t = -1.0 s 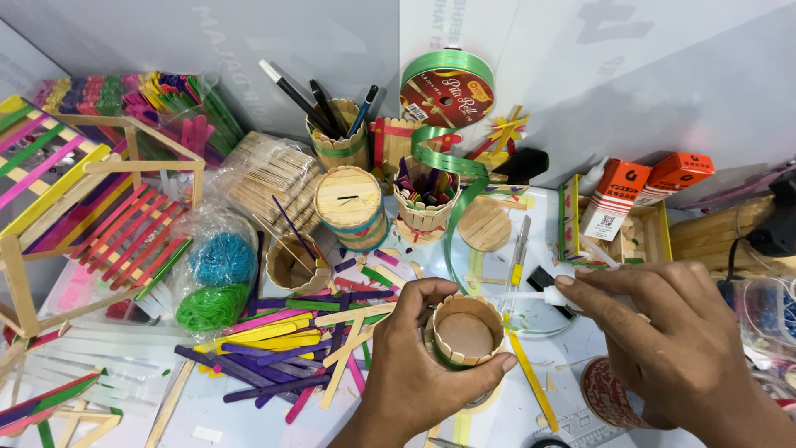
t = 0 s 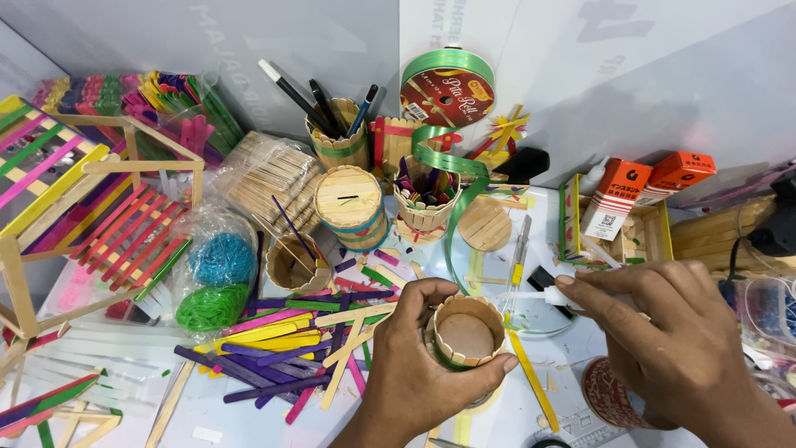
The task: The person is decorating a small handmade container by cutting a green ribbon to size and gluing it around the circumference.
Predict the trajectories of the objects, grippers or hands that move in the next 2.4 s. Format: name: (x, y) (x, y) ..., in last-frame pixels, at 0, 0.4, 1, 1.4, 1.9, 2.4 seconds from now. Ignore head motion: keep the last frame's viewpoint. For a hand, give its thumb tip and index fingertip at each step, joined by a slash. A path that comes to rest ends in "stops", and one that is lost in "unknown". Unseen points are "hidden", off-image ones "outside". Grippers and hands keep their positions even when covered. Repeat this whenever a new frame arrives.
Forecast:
small white glue bottle: (580, 297) (580, 298) (579, 296) (581, 295) (607, 281) (600, 276)
right hand: (613, 298)/(569, 283) (613, 299)/(568, 282) (614, 295)/(568, 282) (617, 295)/(570, 284) (606, 297)/(607, 271) (606, 296)/(598, 271)

